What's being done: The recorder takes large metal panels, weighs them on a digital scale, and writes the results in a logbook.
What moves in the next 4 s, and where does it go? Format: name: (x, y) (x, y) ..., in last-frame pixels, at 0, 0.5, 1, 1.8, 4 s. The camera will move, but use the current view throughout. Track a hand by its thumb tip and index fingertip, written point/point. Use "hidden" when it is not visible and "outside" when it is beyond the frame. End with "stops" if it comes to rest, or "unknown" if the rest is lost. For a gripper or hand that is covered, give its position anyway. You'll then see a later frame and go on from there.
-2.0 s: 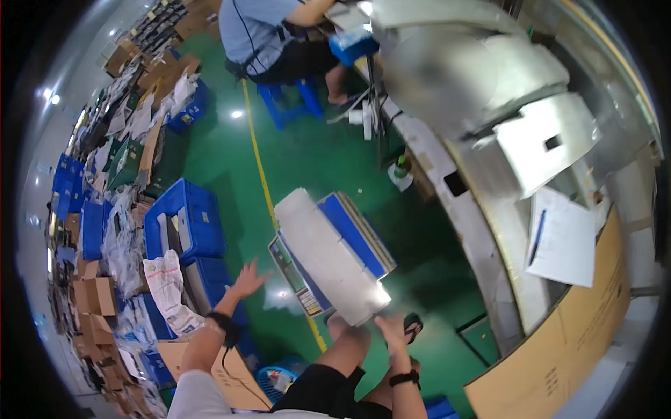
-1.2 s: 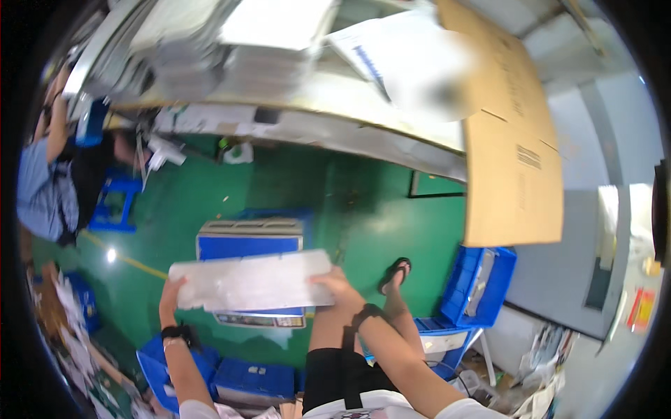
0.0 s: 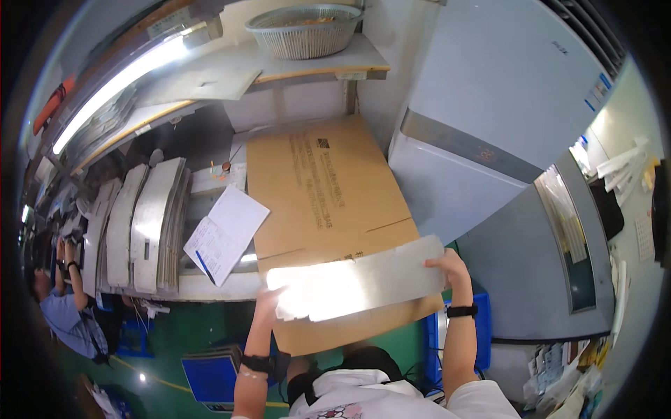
plain silvery panel stack: (356, 281) (352, 274) (347, 270) stops
left hand: (288, 286)/(283, 279) (287, 275)/(279, 271) (196, 308)/(185, 304) (130, 272)/(124, 272) (150, 189)/(143, 181)
right hand: (424, 264)/(426, 256) (421, 243)/(421, 240) (442, 231)/(460, 221) (178, 260)/(172, 240) (421, 362)/(438, 358)

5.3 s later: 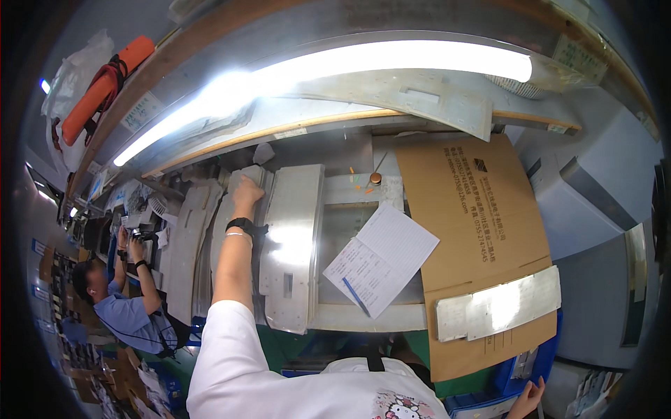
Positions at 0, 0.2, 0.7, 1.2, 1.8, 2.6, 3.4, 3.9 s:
left hand: (259, 193)/(242, 176) (261, 194)/(246, 177) (248, 189)/(222, 179) (252, 194)/(226, 176) (248, 194)/(238, 183) (249, 194)/(238, 187) (256, 202)/(233, 182) (220, 196)/(204, 179)
right hand: (531, 382)/(541, 377) (528, 383)/(538, 377) (526, 387)/(536, 382) (526, 385)/(534, 382) (524, 389)/(532, 384) (521, 389)/(528, 384) (521, 387)/(528, 381) (521, 384)/(527, 377)

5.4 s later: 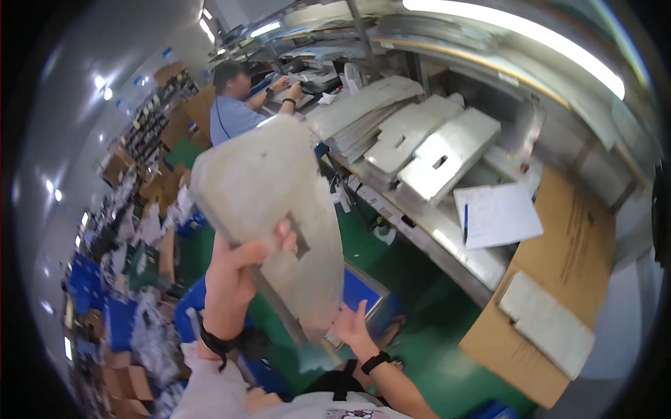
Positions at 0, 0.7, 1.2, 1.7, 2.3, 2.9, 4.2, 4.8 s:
silvery panel stack with rectangular cutout: (281, 225) (270, 298) (318, 302) (317, 291) (327, 298) (332, 301) stops
left hand: (264, 249)/(269, 199) (203, 277)/(220, 260) (275, 289)/(286, 287) (274, 283)/(282, 281) (288, 273)/(293, 274) (298, 267)/(298, 263) (288, 267)/(294, 262) (290, 269)/(295, 264)
right hand: (363, 300)/(334, 296) (364, 335)/(373, 315) (354, 321)/(367, 309) (375, 315)/(390, 304) (383, 325)/(405, 317) (392, 315)/(399, 312) (410, 329)/(416, 324) (417, 334)/(422, 328)

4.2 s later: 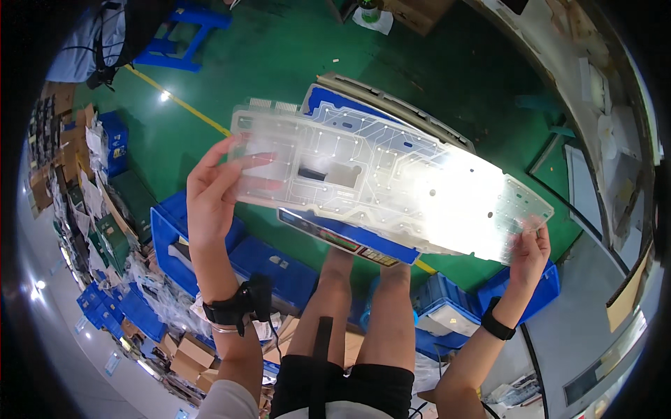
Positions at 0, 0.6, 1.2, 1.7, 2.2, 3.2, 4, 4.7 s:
translucent circuit membrane sheet: (388, 183) (396, 185) (397, 191) (388, 243) (387, 259) (378, 255) (374, 201) hidden
left hand: (236, 165)/(246, 135) (245, 181)/(251, 150) (225, 174)/(231, 151) (214, 229)/(211, 241) (194, 231)/(206, 250) (198, 243)/(207, 245) (226, 167)/(232, 171) (234, 182)/(216, 157)
right hand: (527, 230)/(531, 215) (535, 237)/(540, 224) (538, 241)/(543, 226) (557, 271)/(555, 266) (568, 276)/(570, 240) (555, 277)/(561, 234) (494, 235)/(496, 229) unknown

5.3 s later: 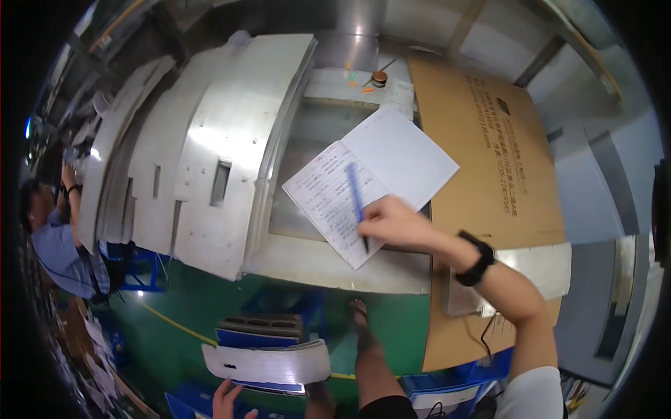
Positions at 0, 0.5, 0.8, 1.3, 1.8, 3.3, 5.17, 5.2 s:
blue pen: (358, 206) (423, 202) (405, 207) (385, 194) (373, 196) stops
left hand: (251, 413)/(237, 391) (403, 319)/(399, 293) (414, 280)/(405, 261) (422, 256)/(400, 235) (424, 251)/(405, 234) (425, 250)/(404, 231) unknown
right hand: (362, 228)/(370, 230) (383, 211)/(393, 209) (378, 213)/(381, 210) (370, 217)/(375, 214) (372, 208)/(386, 209) stops

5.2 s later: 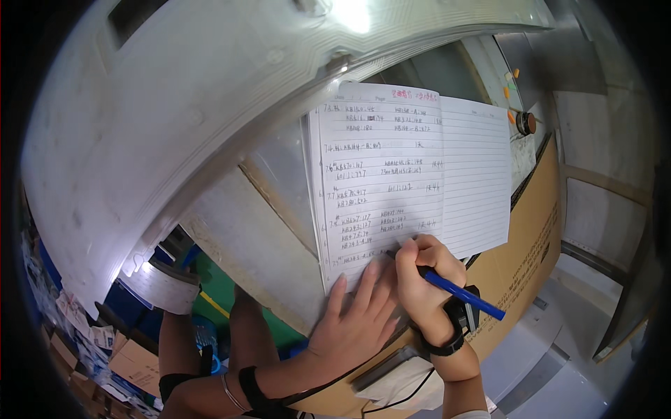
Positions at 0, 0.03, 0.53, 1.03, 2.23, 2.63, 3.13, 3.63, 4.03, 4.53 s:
blue pen: (448, 287) (447, 287) (448, 288) (450, 289) (456, 284) (457, 287) (468, 276) (494, 235) (549, 304) hidden
right hand: (403, 241)/(414, 267) (404, 241)/(414, 267) (406, 242)/(413, 265) (405, 240)/(415, 265) (414, 235)/(423, 262) (414, 238)/(421, 261) (425, 238)/(435, 262) (454, 212)/(467, 232) (506, 277)/(515, 272) outside

